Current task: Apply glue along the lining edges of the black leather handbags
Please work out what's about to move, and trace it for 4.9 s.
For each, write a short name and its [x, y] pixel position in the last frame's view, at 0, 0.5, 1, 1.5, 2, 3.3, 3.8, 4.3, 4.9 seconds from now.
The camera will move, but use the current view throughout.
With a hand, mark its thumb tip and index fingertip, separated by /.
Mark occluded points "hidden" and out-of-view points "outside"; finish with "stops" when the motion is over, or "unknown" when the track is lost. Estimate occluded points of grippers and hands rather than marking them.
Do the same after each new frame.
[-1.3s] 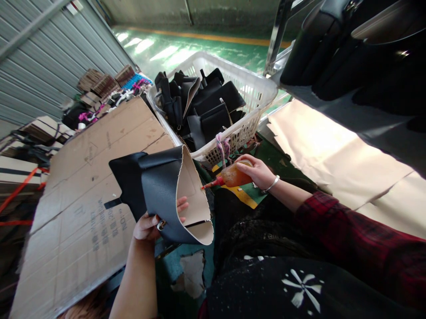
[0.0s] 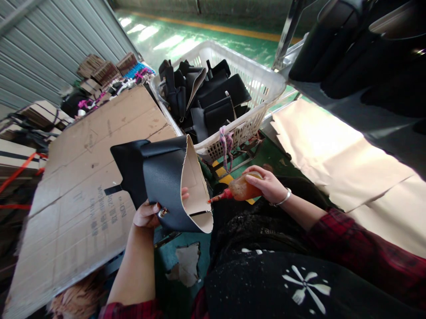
black leather handbag: [163, 180] [164, 181] [164, 181] [165, 181] [165, 181] [168, 185] [168, 185] [150, 178] [167, 191]
orange glue squeeze bottle: [242, 188] [245, 190] [246, 195] [246, 202] [245, 204] [252, 208] [256, 205] [267, 194] [272, 189]
left hand: [157, 207]/[174, 189] [158, 206]/[173, 188] [159, 207]/[174, 188] [158, 206]/[172, 189] [159, 206]/[172, 189] [162, 208]/[174, 190] [161, 208]/[171, 194] [116, 169]/[120, 162] [163, 216]/[159, 204]
right hand: [243, 178]/[245, 176] [249, 181]/[251, 179] [248, 184]/[249, 183] [250, 187]/[250, 188] [250, 192]/[250, 189] [258, 200]/[258, 195] [263, 196]/[262, 191] [283, 183]/[274, 182] [290, 177]/[279, 176]

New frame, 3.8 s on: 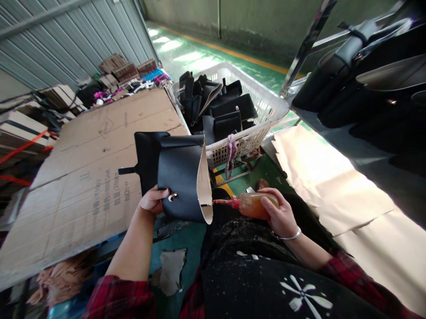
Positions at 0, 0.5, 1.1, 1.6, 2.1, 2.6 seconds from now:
black leather handbag: [177, 175] [167, 163] [179, 178] [184, 180] [185, 168] [184, 167]
orange glue squeeze bottle: [254, 206] [265, 195] [269, 191] [259, 184] [255, 180] [256, 182]
left hand: [169, 193]/[177, 184] [143, 149]/[146, 144] [173, 198]/[170, 188] [177, 201]/[175, 193] [180, 191]/[176, 188] [180, 191]/[176, 189]
right hand: [261, 197]/[260, 194] [280, 187]/[272, 187] [286, 182]/[277, 182] [273, 175]/[267, 177] [265, 172]/[262, 173] [265, 175]/[264, 176]

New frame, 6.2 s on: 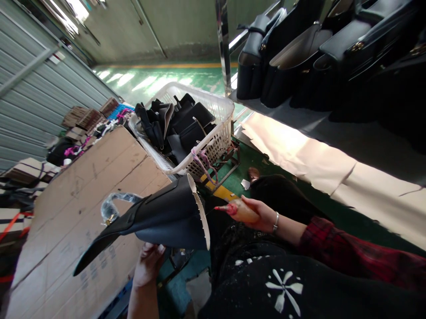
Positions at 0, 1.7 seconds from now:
black leather handbag: [166, 215] [140, 239]
orange glue squeeze bottle: [241, 211] [230, 217]
left hand: [163, 244]/[159, 239] [94, 248]/[98, 243]
right hand: [239, 197]/[233, 206] [231, 193]/[216, 204]

